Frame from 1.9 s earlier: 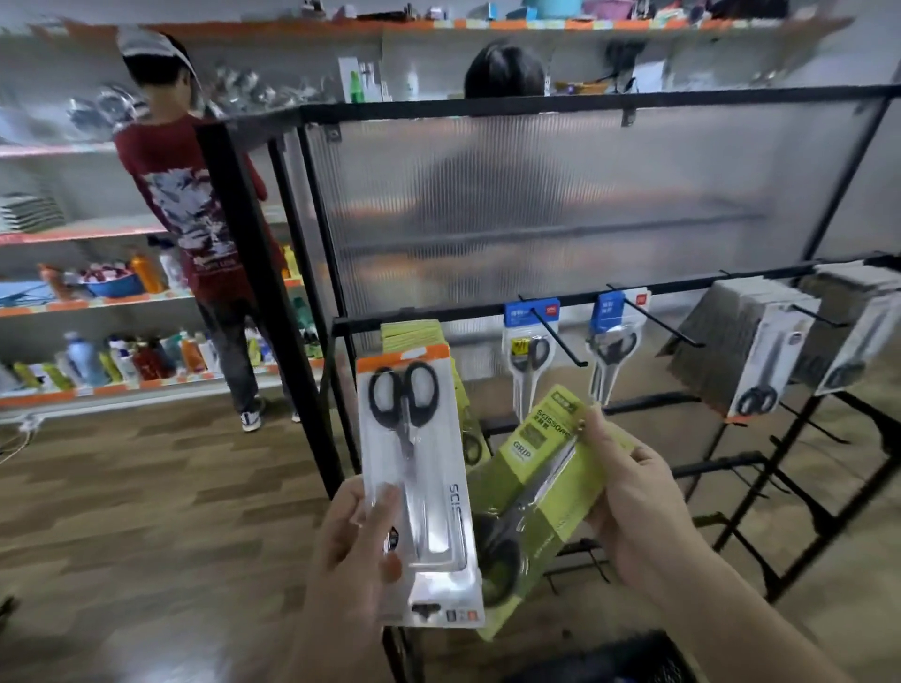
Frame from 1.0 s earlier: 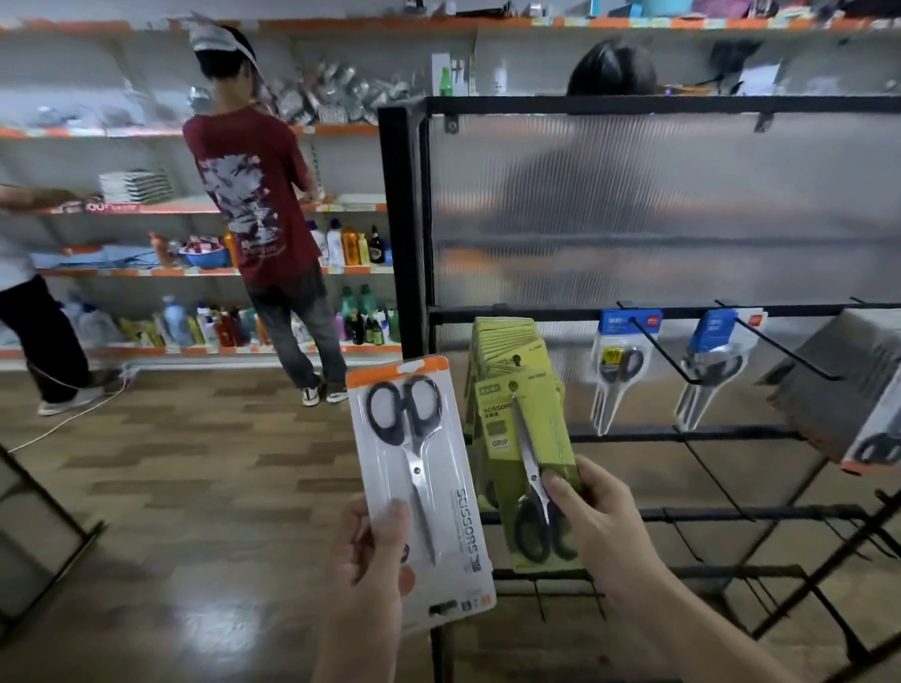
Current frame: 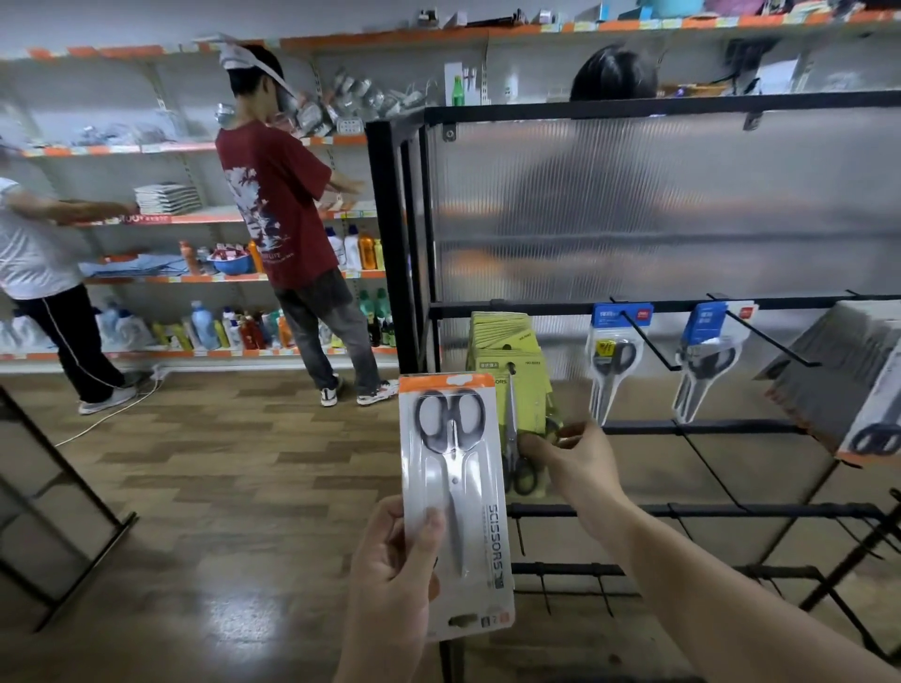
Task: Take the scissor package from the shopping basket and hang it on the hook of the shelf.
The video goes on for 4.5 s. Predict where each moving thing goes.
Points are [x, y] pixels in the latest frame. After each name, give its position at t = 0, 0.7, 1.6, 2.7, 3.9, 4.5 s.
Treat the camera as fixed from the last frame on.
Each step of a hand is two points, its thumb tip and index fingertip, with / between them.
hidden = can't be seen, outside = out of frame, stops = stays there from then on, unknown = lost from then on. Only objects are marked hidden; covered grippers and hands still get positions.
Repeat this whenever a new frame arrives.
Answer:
white and orange scissors package: [455, 504] outside outside outside outside outside
left hand: [441, 517]/[444, 515] [898, 545]/outside outside outside outside/[858, 570] outside
right hand: [522, 438]/[554, 433] outside outside outside outside outside

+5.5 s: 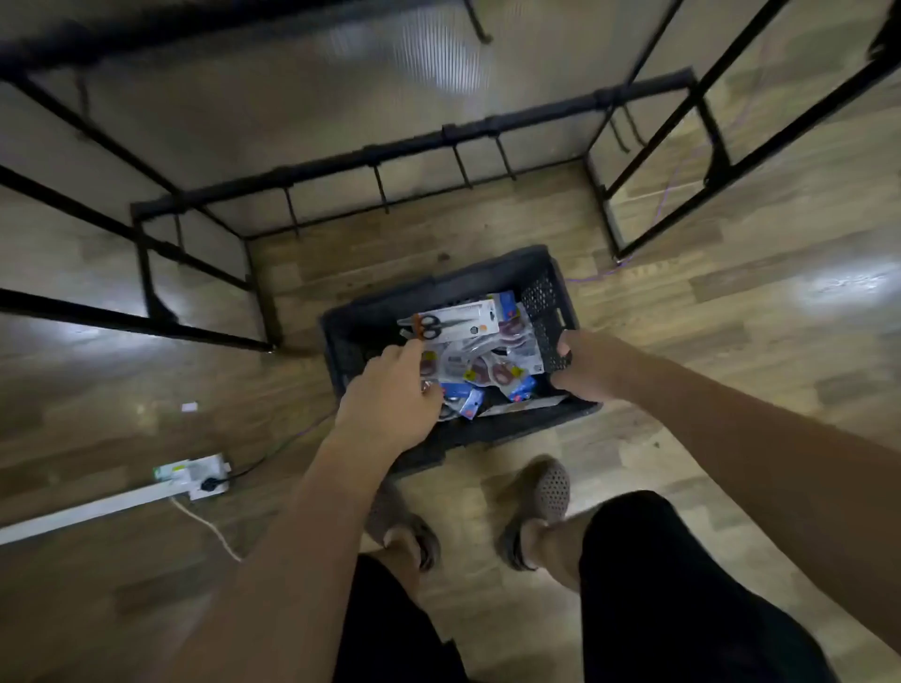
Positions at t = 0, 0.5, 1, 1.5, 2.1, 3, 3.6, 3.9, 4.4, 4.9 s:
white and orange scissors package: [448, 324] [464, 323] [438, 332] [416, 348] [410, 352] [419, 352] [436, 346] [422, 367] hidden hidden
white and grey scissors package: [521, 406] [521, 406] [521, 406] [521, 406] [521, 406] [521, 406] [509, 401] [514, 368] [841, 350] hidden
left hand: [438, 382]/[424, 349] [458, 334]/[454, 307] [438, 342]/[435, 331] [416, 354]/[417, 339] [405, 368]/[400, 356] [411, 368]/[407, 351] [423, 367]/[424, 354] [428, 375]/[419, 357] unknown
right hand: [559, 373]/[563, 361] [494, 317]/[511, 314] [488, 328]/[490, 325] [466, 341]/[448, 323] [456, 377]/[440, 344] [446, 378]/[456, 373] [491, 397]/[499, 394] [513, 348]/[513, 355] unknown

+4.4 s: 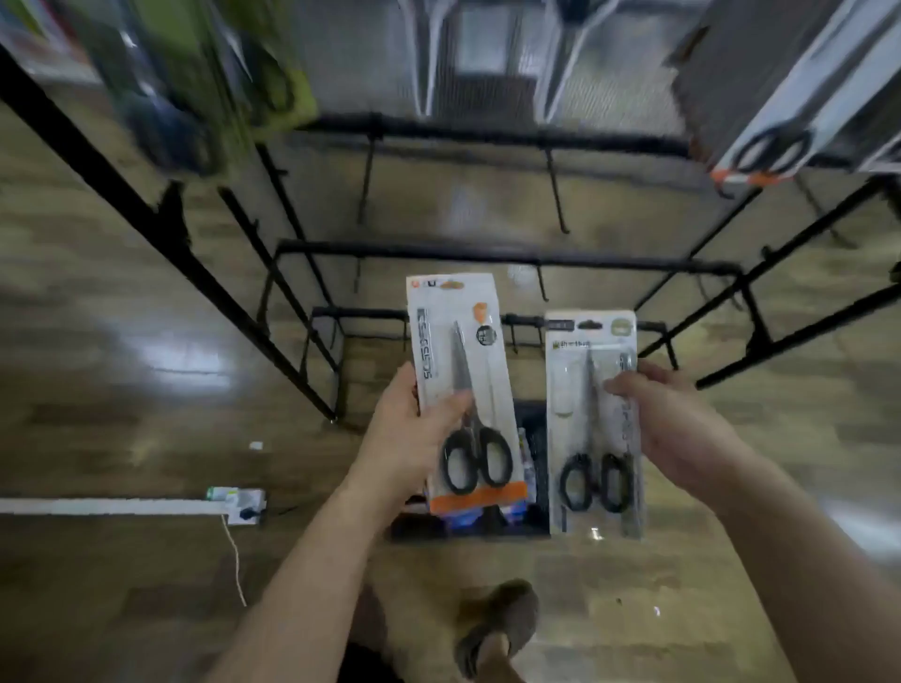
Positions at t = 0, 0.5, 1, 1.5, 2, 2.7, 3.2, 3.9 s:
white and orange scissors package: [465, 394] [358, 284] [704, 133] [876, 193] outside outside outside [823, 68]
white and grey scissors package: [593, 423] [680, 391] outside outside outside outside outside outside
left hand: [465, 397]/[463, 370] [357, 265]/[366, 209] [714, 108]/[742, 47] outside/[856, 144] outside outside outside [818, 97]/[753, 142]
right hand: [598, 387]/[595, 368] [761, 298]/[710, 277] outside outside outside outside outside outside

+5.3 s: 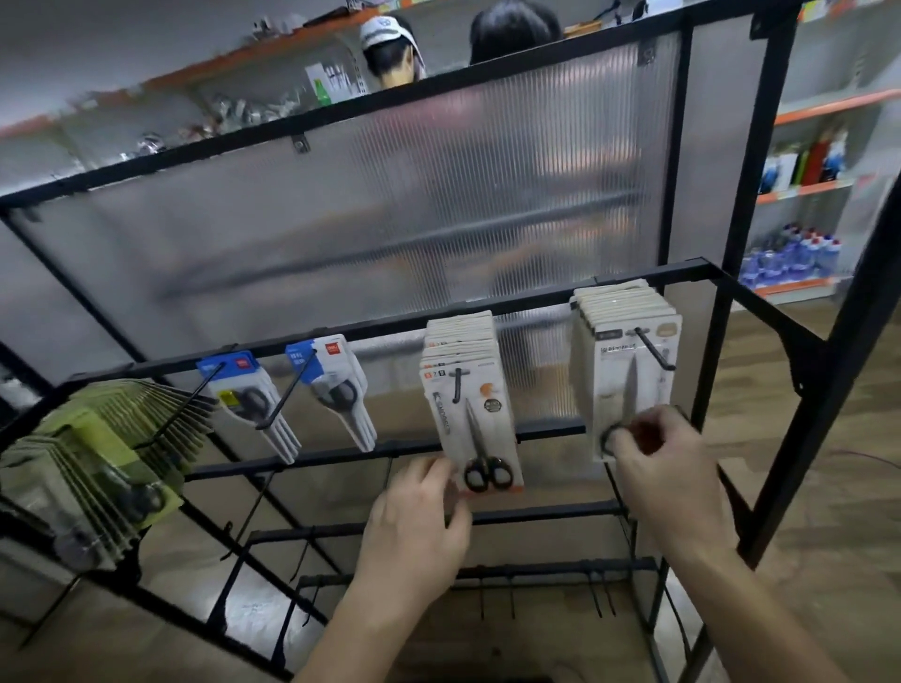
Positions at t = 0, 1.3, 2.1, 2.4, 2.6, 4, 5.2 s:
white and grey scissors package: [633, 387] [661, 415] stops
blue-topped red scissors package: hidden hidden hidden hidden outside outside [230, 625]
left hand: [461, 490]/[464, 460] outside outside outside outside outside [206, 628]/[220, 648]
right hand: [613, 429]/[617, 430] outside outside outside outside outside outside

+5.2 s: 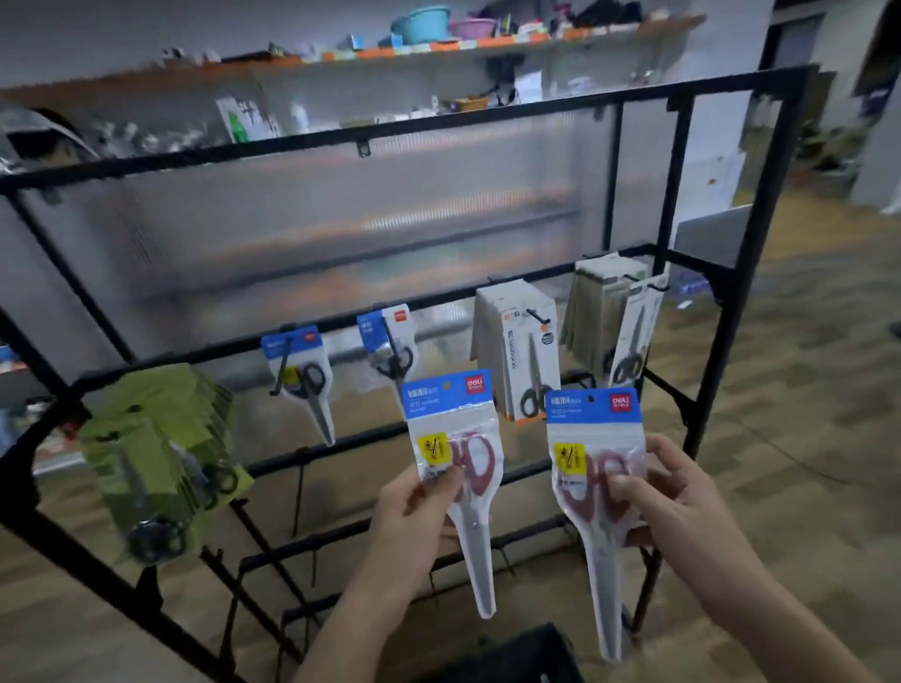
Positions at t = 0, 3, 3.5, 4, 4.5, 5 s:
blue-topped red scissors package: [462, 472] [284, 482] [284, 482] hidden hidden hidden
blue-topped red scissors package: [598, 493] [305, 583] [303, 577] [306, 490] stops
right hand: [611, 482]/[604, 463] [297, 552]/[296, 559] [297, 543]/[293, 555] [319, 531]/[349, 514] [440, 615]/[443, 580] outside

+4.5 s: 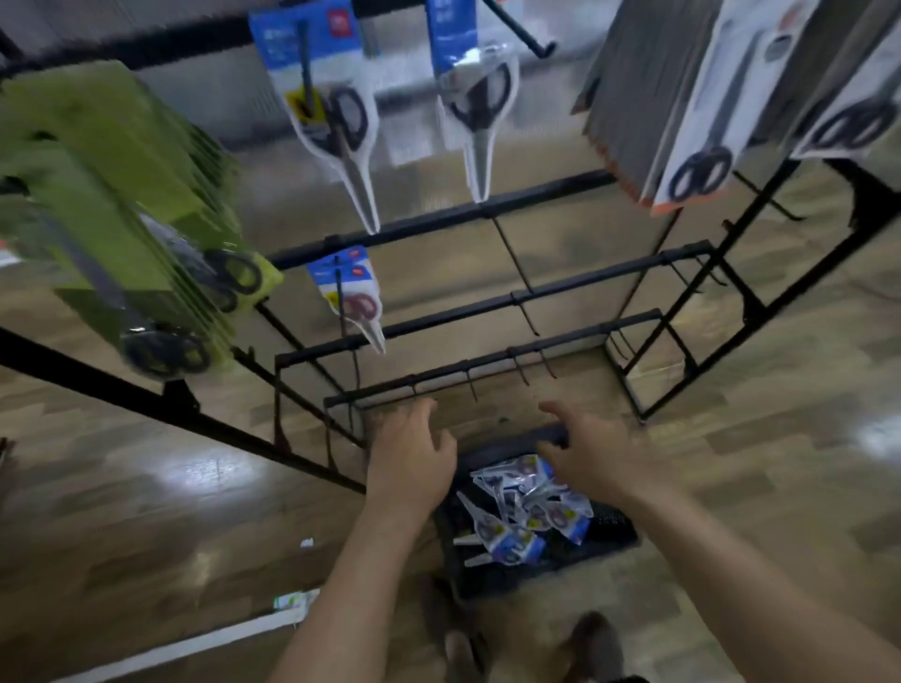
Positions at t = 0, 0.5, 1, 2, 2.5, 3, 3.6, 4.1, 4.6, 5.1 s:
blue-topped red scissors package: [497, 532] [497, 532] [493, 531] [593, 450] [518, 365] [464, 367] [682, 416] outside outside outside
blue-topped black scissors package: hidden hidden [526, 545] [636, 444] [816, 328] [797, 393] outside outside outside outside
left hand: [446, 428]/[433, 396] [515, 518]/[508, 499] [495, 533]/[505, 512] [587, 424]/[590, 427] [491, 317]/[501, 295] [427, 279]/[453, 275] [618, 361]/[631, 344] outside outside outside
right hand: [538, 439]/[535, 401] [571, 527]/[567, 508] [527, 558]/[539, 542] [646, 434]/[648, 428] [841, 315]/outside [856, 277]/[848, 237] outside outside outside outside

